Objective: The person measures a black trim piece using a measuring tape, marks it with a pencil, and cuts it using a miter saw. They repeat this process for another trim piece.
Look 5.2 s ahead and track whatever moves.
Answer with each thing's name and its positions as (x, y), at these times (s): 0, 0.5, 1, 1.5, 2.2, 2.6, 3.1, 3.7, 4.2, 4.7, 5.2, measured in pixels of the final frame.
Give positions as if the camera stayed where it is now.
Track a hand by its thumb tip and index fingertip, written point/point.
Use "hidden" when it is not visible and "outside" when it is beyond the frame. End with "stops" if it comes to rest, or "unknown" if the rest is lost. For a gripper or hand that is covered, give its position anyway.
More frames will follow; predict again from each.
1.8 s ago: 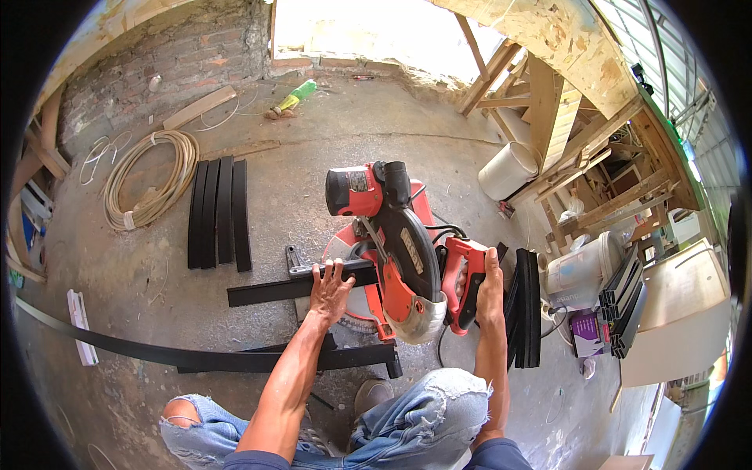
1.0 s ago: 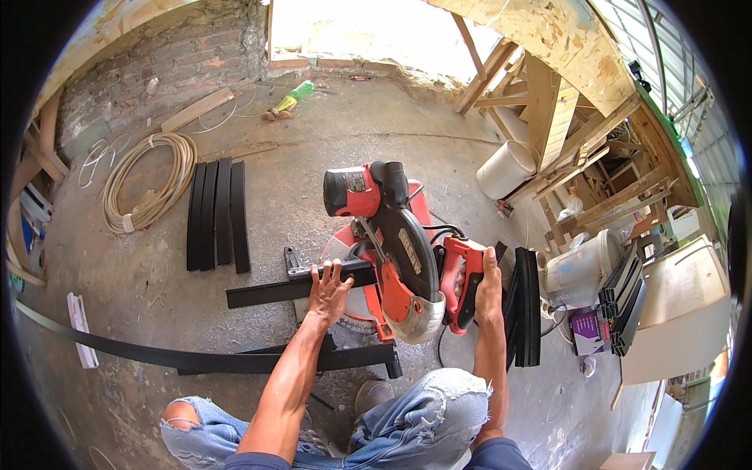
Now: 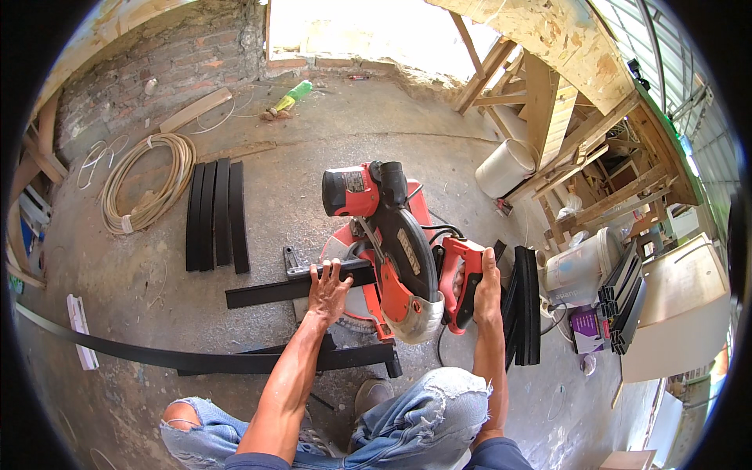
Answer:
right hand: (496, 250)/(462, 268) (495, 250)/(462, 268) (496, 251)/(462, 269) (495, 251)/(461, 269) (494, 255)/(461, 272) (491, 259)/(461, 264) (493, 262)/(458, 278) (491, 269)/(455, 283) (488, 276)/(453, 289) (483, 290)/(448, 298) (491, 249)/(459, 270)

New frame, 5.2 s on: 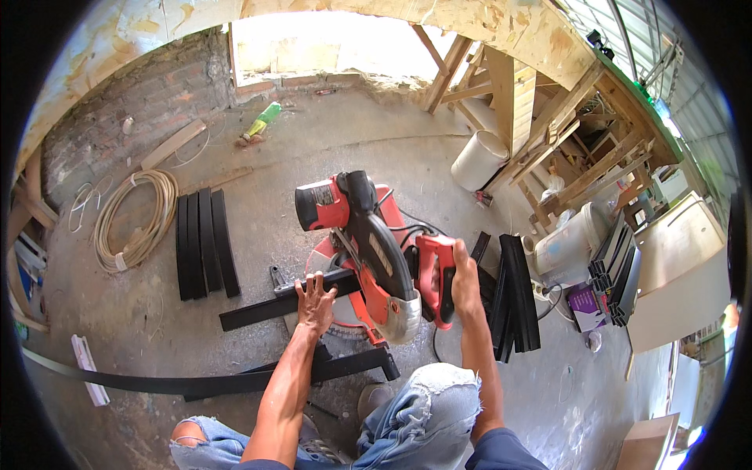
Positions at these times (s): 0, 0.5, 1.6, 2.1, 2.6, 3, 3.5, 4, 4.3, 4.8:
red and black miter saw: (376, 251) (372, 261) (379, 227) (373, 218) stops
short black trim piece: (288, 304) (286, 304) (283, 303) (277, 295) (182, 287) (140, 273) (143, 278) (161, 259) (148, 263) (200, 260)
black and yellow tape measure: hidden hidden (433, 418) (433, 418) hidden hidden hidden (490, 372) (397, 334) (299, 308)
left hand: (331, 304)/(334, 287) (328, 302)/(333, 289) (299, 312)/(302, 291) (258, 315)/(263, 285) (196, 297)/(199, 285) (145, 276)/(147, 263) (140, 281)/(144, 260) (149, 279)/(146, 264) (202, 276)/(205, 268) (255, 287)/(246, 280)
right hand: (464, 241)/(437, 266) (463, 282)/(432, 297) (408, 150)/(404, 174) (441, 350)/(441, 347) (420, 418)/(431, 403) (421, 418)/(426, 406) (423, 406)/(441, 395) (497, 361)/(491, 350) (358, 348)/(361, 276) (293, 324)/(283, 272)

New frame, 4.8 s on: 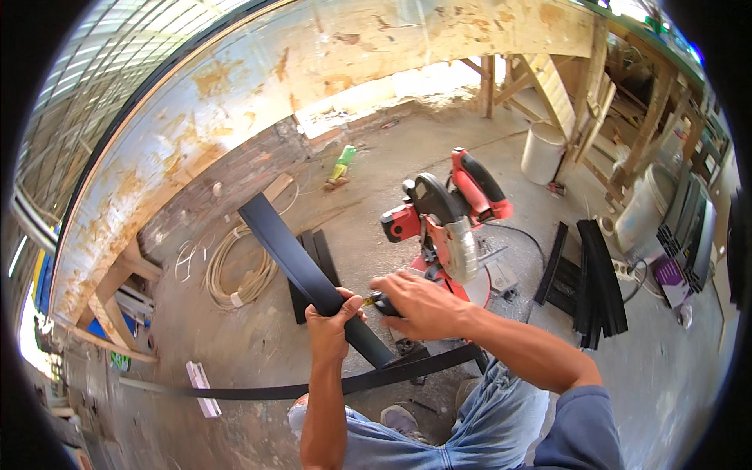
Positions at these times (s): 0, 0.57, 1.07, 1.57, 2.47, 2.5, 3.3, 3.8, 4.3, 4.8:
short black trim piece: (313, 283) (254, 321) (291, 318) (289, 319) (266, 335) stops
black and yellow tape measure: (387, 305) (422, 293) (397, 319) (394, 322) (401, 308) stops
left hand: (357, 297)/(350, 294) (241, 317)/(274, 306) (286, 323)/(327, 302) (285, 326)/(328, 305) (214, 346)/(248, 323) (214, 346)/(249, 323) unknown
right hand: (388, 322)/(376, 284) (424, 302)/(414, 287) (400, 325)/(388, 309) (398, 327)/(387, 310) (402, 321)/(389, 297) stops

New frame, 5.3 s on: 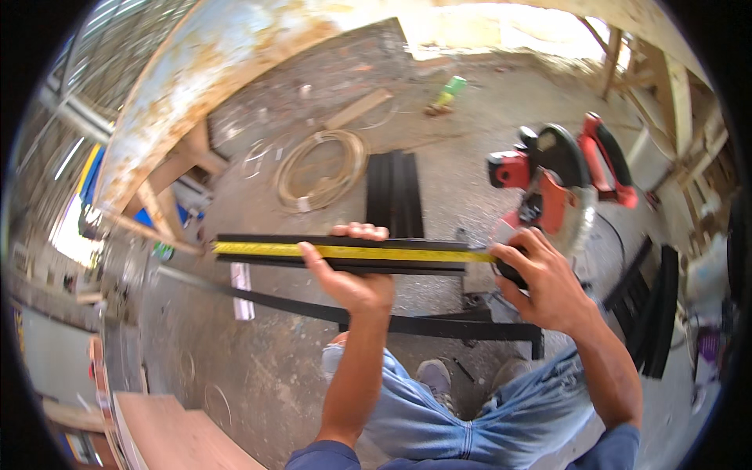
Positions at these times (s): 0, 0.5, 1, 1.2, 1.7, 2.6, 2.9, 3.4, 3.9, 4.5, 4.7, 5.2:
short black trim piece: (341, 254) (338, 256) (335, 259) (351, 260) (358, 261) (358, 260) (356, 261) (345, 259) (321, 231) (394, 382) (397, 375) (382, 366)
black and yellow tape measure: (510, 268) (511, 267) (506, 268) (507, 270) (507, 273) (507, 274) (505, 274) (554, 253) (546, 379) (541, 398) stops
right hand: (504, 282)/(497, 250) (508, 280)/(499, 252) (502, 280)/(494, 250) (500, 281)/(492, 249) (495, 286)/(490, 251) (493, 284)/(489, 252) (493, 285)/(490, 255) (538, 262)/(536, 213) (538, 387)/(544, 373) (535, 402)/(547, 388) (549, 369)/(558, 358) (514, 318)/(515, 305)

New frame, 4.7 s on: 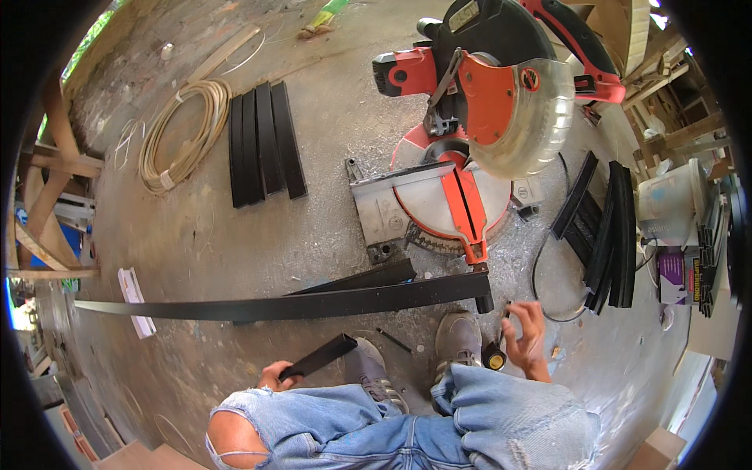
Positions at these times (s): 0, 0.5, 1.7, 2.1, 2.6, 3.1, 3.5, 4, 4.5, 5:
short black trim piece: (315, 358) (293, 354) (301, 351) stops
black trim piece: (343, 283) (343, 283) (135, 406) (119, 307) (354, 200) (365, 177) (404, 62) (337, 137) (323, 150) (397, 196)
left hand: (297, 379)/(293, 371) (285, 364)/(279, 350) (122, 428)/(104, 391) (95, 339)/(72, 273) (187, 248)/(195, 170) (268, 209)/(179, 140) (96, 86)/(183, 32) (124, 136)/(157, 123) (136, 142)/(170, 127) (250, 179)/(262, 176)
right hand: (504, 324)/(513, 309) (447, 271)/(445, 255) (374, 286)/(361, 249) (350, 239)/(398, 140) (394, 248)/(402, 201) (433, 249)/(452, 204) (378, 238)/(417, 164) (450, 212)/(496, 159) (444, 216)/(475, 168) (495, 234)/(502, 207)

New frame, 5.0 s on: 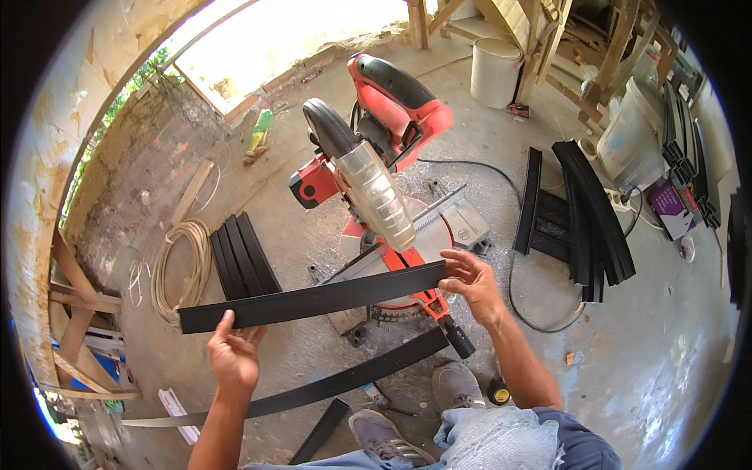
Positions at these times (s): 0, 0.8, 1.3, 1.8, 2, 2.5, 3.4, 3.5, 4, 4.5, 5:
black trim piece: (315, 301) (389, 266) (382, 271) (386, 270) (386, 269) (387, 258) (401, 264) stops
black and yellow tape measure: (498, 394) (498, 394) (495, 393) (503, 388) (513, 370) (511, 351) (356, 323) (360, 322) (296, 338) (309, 332) (305, 329)
left hand: (224, 313)/(232, 307) (336, 315)/(338, 320) (353, 340)/(350, 344) (318, 322)/(311, 320) (318, 318)/(313, 322) (325, 309)/(316, 315) (370, 346)/(371, 301) (368, 347)/(370, 303) (310, 336)/(307, 337) (322, 327)/(318, 328) (318, 326)/(318, 326)
right hand: (440, 286)/(441, 258) (480, 213)/(478, 204) (501, 395)/(496, 369) (500, 399)/(506, 372) (509, 378)/(520, 354) (513, 358)/(523, 333) (357, 325)/(358, 311) (364, 321)/(366, 314) (501, 203)/(502, 206) (492, 204)/(493, 204) (495, 207)/(494, 205)

